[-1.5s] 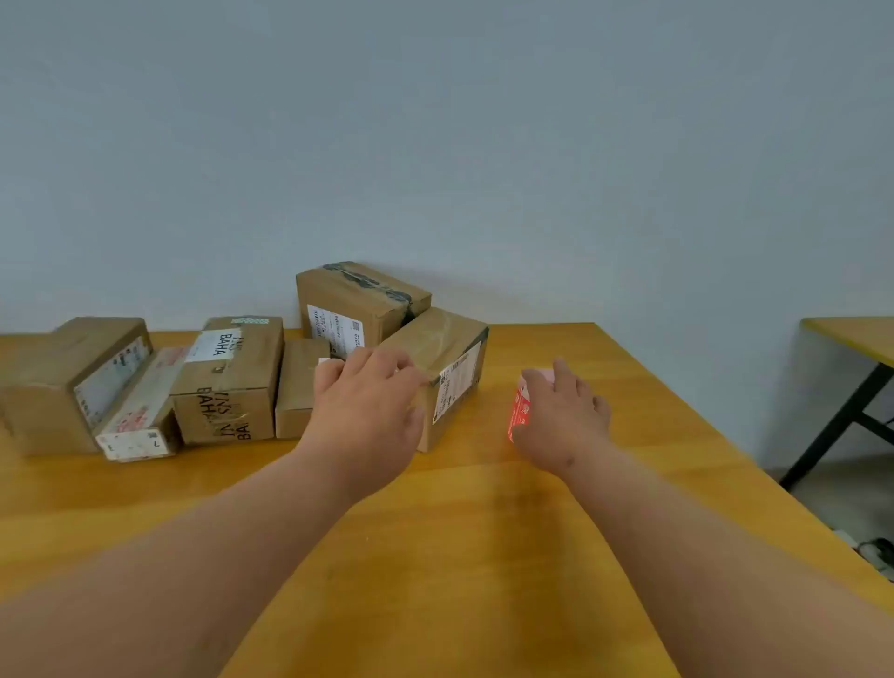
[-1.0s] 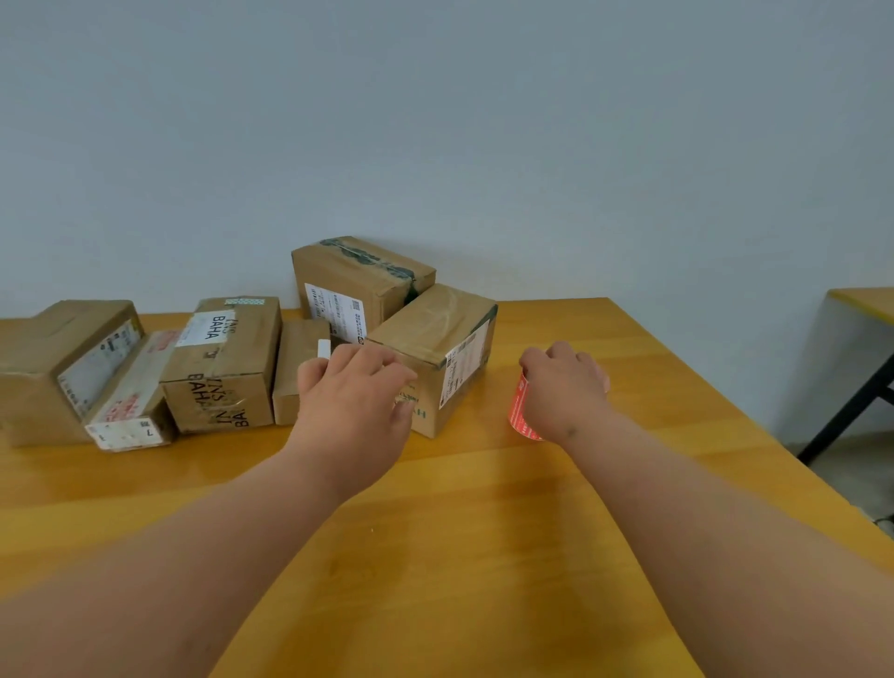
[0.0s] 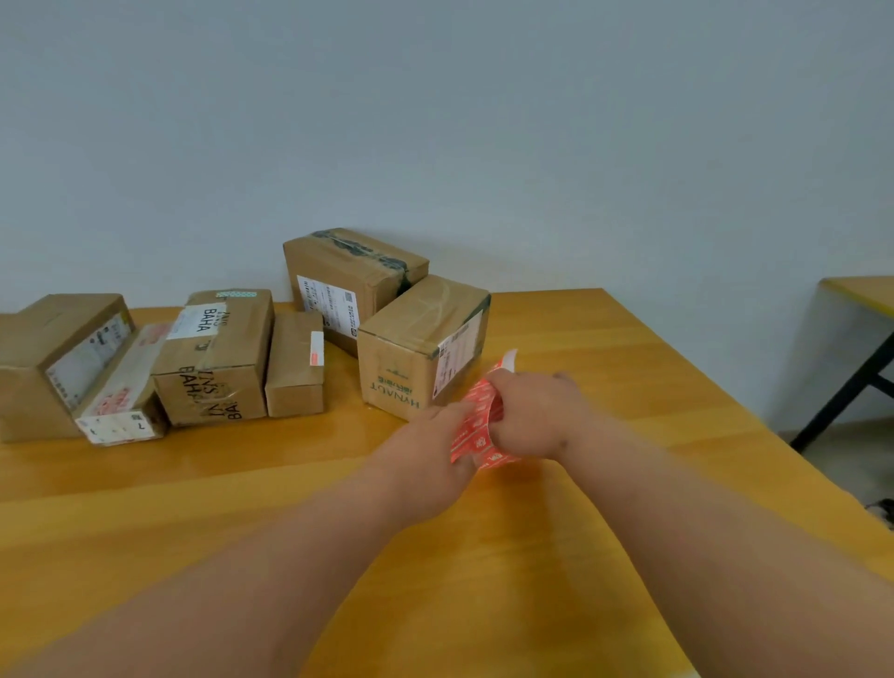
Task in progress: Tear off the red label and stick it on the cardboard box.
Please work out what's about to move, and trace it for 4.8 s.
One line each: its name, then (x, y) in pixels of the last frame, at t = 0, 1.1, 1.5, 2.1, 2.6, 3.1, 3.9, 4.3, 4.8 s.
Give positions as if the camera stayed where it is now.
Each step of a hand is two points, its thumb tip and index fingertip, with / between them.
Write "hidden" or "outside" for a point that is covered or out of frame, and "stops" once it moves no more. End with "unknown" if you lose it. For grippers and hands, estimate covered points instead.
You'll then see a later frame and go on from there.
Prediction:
roll of red labels: (479, 422) (479, 436) (481, 434) (513, 410) (518, 407) (521, 407) (529, 407) stops
left hand: (488, 452)/(485, 399) (479, 462)/(478, 412) (480, 442)/(481, 373) (491, 400)/(499, 351) (484, 383)/(487, 343) (484, 389)/(502, 346) (533, 431)/(509, 341) (519, 400)/(500, 331) (536, 402)/(507, 348)
right hand: (486, 420)/(487, 394) (474, 436)/(481, 398) (476, 429)/(477, 400) (512, 385)/(512, 392) (527, 365)/(551, 379) (592, 349)/(581, 339) (597, 348)/(582, 336) (601, 340)/(588, 344) (607, 352)/(606, 361)

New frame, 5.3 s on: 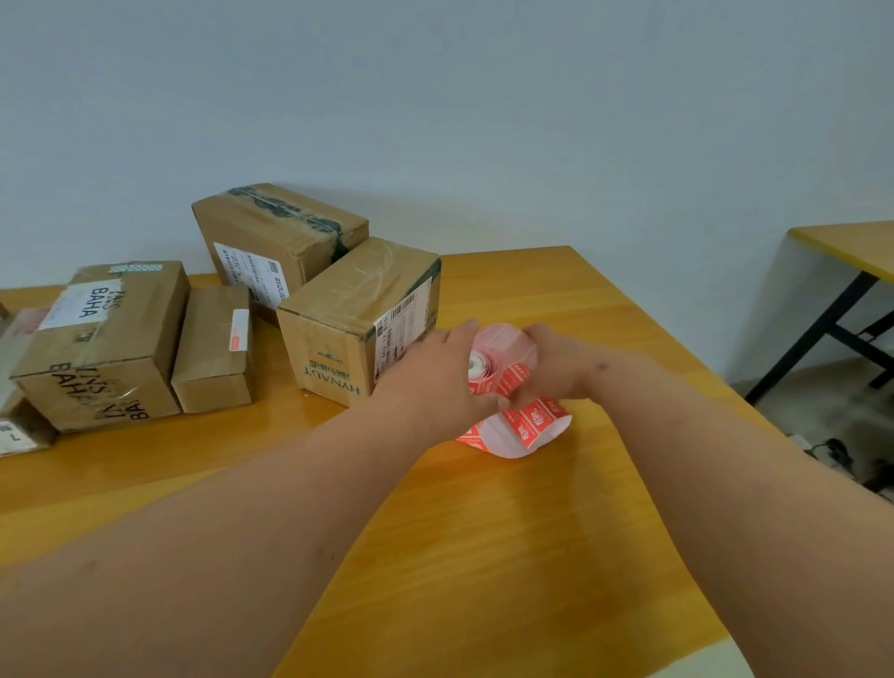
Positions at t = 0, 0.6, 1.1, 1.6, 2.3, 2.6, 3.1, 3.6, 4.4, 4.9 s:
roll of red labels: (500, 384) (492, 409) (455, 432) (441, 436) (439, 437) (438, 445) (424, 455) (419, 460) (398, 440) (402, 433)
left hand: (508, 397)/(475, 312) (472, 391)/(474, 353) (447, 403)/(465, 369) (421, 382)/(454, 338) (449, 498)/(413, 497) (449, 513)/(432, 448) (413, 491)/(412, 463) (381, 469)/(385, 463) (326, 391)/(330, 387) (307, 375)/(305, 380)
right hand: (508, 408)/(519, 346) (505, 358)/(506, 378) (496, 449)/(461, 437) (484, 449)/(480, 397) (463, 441)/(481, 445) (460, 474)/(459, 474) (460, 459)/(452, 464) (416, 406)/(418, 386) (427, 411)/(432, 402) (423, 411)/(430, 387)

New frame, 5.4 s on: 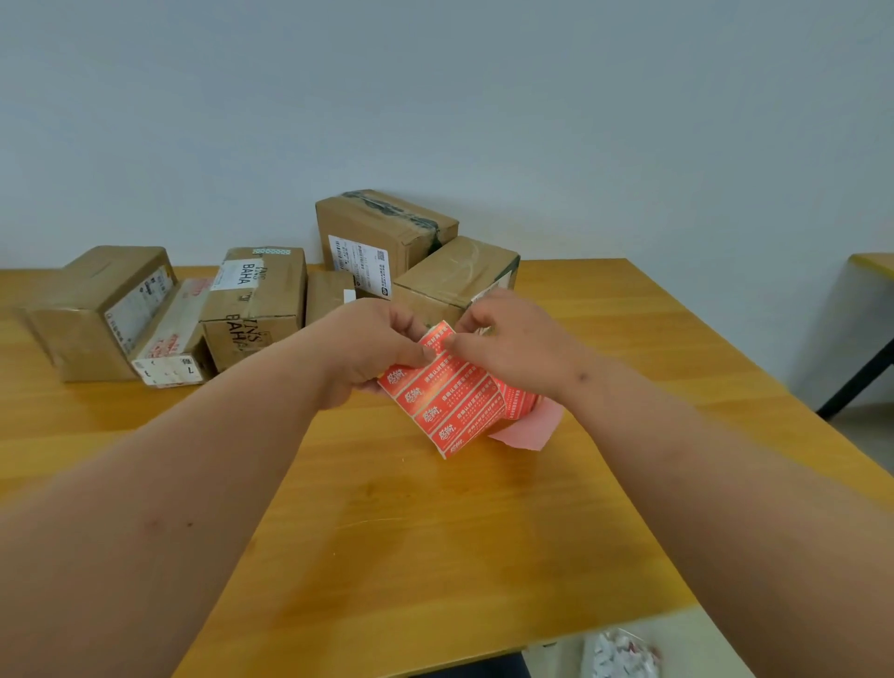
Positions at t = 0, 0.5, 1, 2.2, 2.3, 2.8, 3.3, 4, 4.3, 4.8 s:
left hand: (436, 354)/(434, 355) (432, 348)/(424, 360) (432, 348)/(417, 362) (445, 348)/(433, 368) stops
right hand: (440, 336)/(455, 341) (422, 363)/(437, 374) (422, 363)/(440, 374) (427, 375)/(452, 379) (425, 373)/(444, 377) (424, 374)/(442, 376) (425, 384)/(435, 380) (424, 387)/(429, 377) (421, 388)/(425, 382) (423, 387)/(428, 372)

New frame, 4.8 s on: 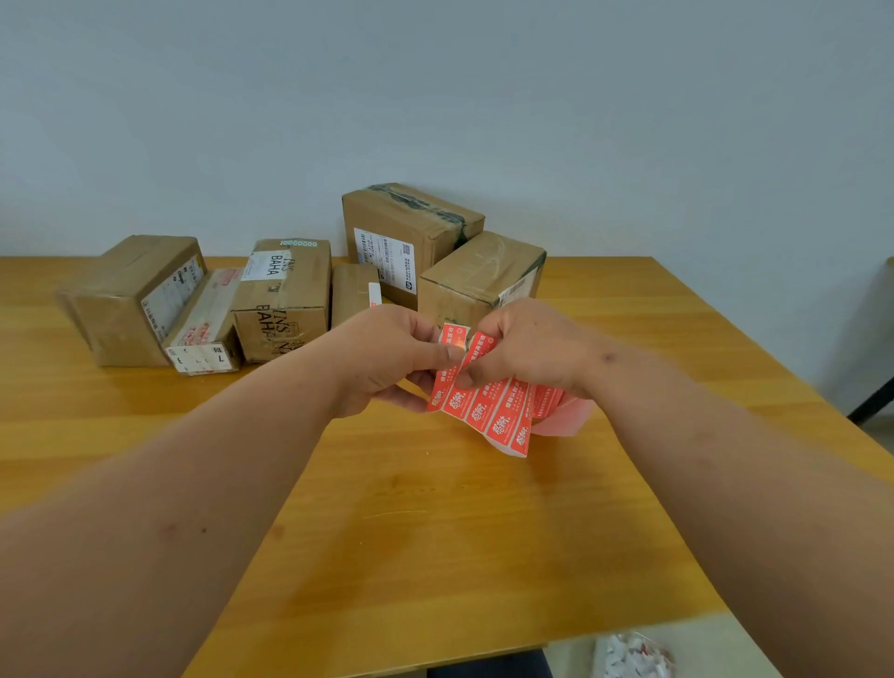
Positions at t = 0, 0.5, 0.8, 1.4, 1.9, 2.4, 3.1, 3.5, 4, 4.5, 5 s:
single red label: (447, 368) (448, 368) (448, 361) (448, 357) (445, 354) (454, 358) (454, 347) (459, 351) (454, 345) (463, 348) (453, 340)
left hand: (467, 349)/(459, 364) (465, 347)/(460, 359) (466, 339)/(461, 353) (468, 350)/(458, 362) (463, 348)/(456, 363) (466, 361)/(460, 369) (464, 347)/(457, 360) (463, 358)/(457, 365) (457, 351)/(452, 360) (461, 365)/(457, 365) (450, 356)/(447, 355)

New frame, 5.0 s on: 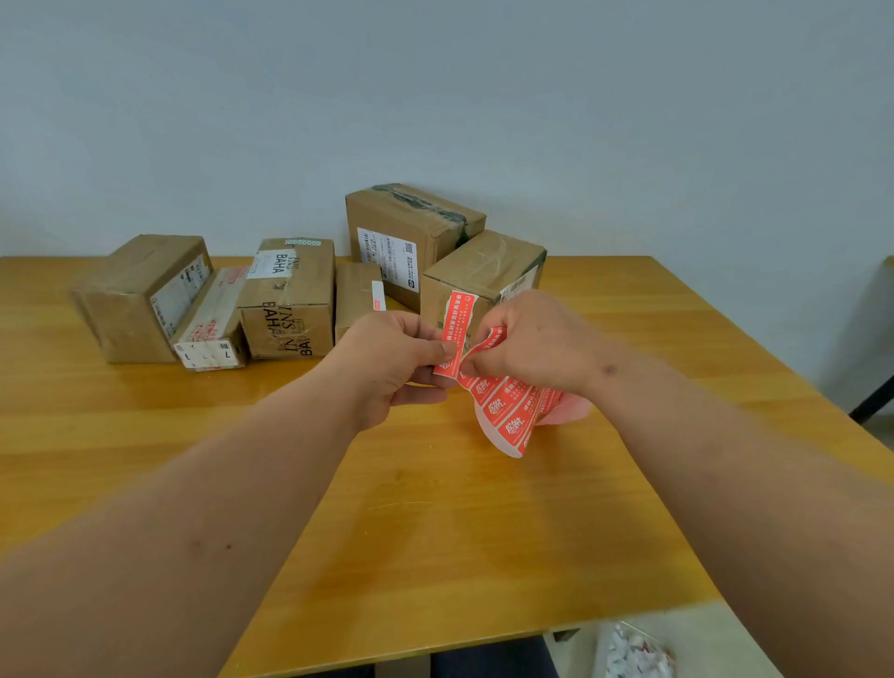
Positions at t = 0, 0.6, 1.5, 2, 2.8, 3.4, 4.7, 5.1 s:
roll of red labels: (522, 405) (526, 399) (553, 359) stops
single red label: (455, 334) (425, 325) (406, 348) (411, 351) (419, 353) (421, 361) (418, 371) (370, 329)
left hand: (453, 350)/(450, 349) (427, 347)/(426, 341) (396, 350)/(403, 330) (414, 341)/(421, 339) (424, 346)/(434, 342) (431, 348)/(436, 349) (415, 339)/(424, 357) (337, 317)/(345, 313)
right hand: (456, 363)/(467, 359) (464, 363)/(472, 349) (435, 318)/(431, 336) (417, 336)/(411, 353) (427, 345)/(418, 356) (434, 347)/(420, 362) (436, 357)/(433, 371) (463, 369)/(474, 386)

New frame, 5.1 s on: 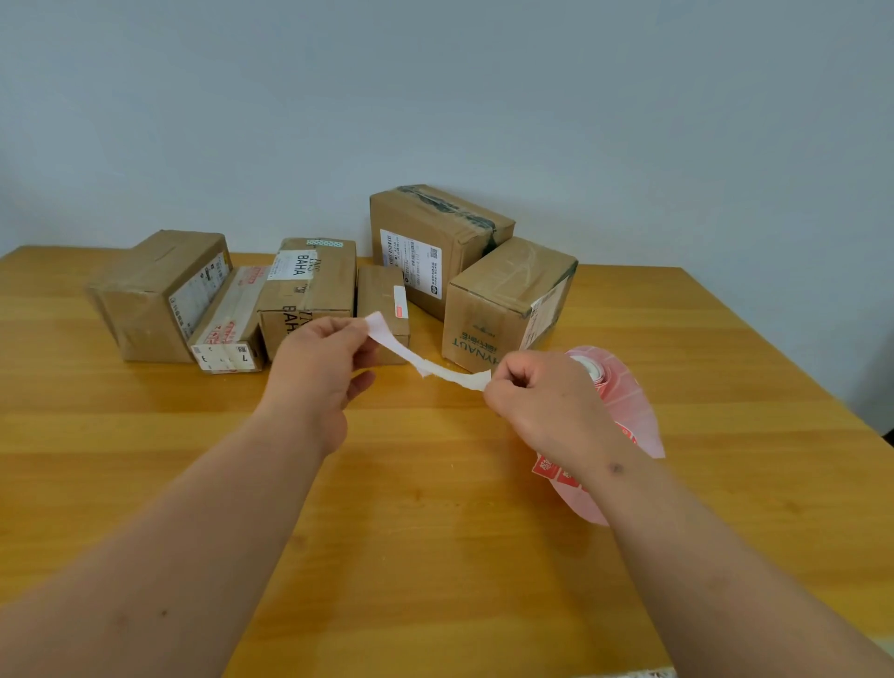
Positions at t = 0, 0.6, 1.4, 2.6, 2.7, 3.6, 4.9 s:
single red label: (395, 343) (416, 345) (442, 354) (497, 266) (476, 276) (401, 346) (357, 368)
white backing paper scrap: (458, 376) (459, 409) (459, 409) (459, 409) (459, 409) hidden hidden
HYNAUT cardboard box with green tape: (508, 301) (508, 301) (508, 301) (497, 312) (480, 313) (355, 467) (360, 447)
left hand: (361, 327)/(370, 324) (391, 313)/(407, 317) (397, 342)/(416, 335) (461, 254)/(454, 261) (441, 250)/(434, 257) (244, 386)/(279, 379) (291, 380)/(316, 345)
right hand: (493, 389)/(505, 409) (472, 363)/(465, 362) (469, 362)/(461, 347) (528, 281)/(532, 252) (510, 287)/(511, 254) (433, 351)/(418, 327) (394, 354)/(384, 342)

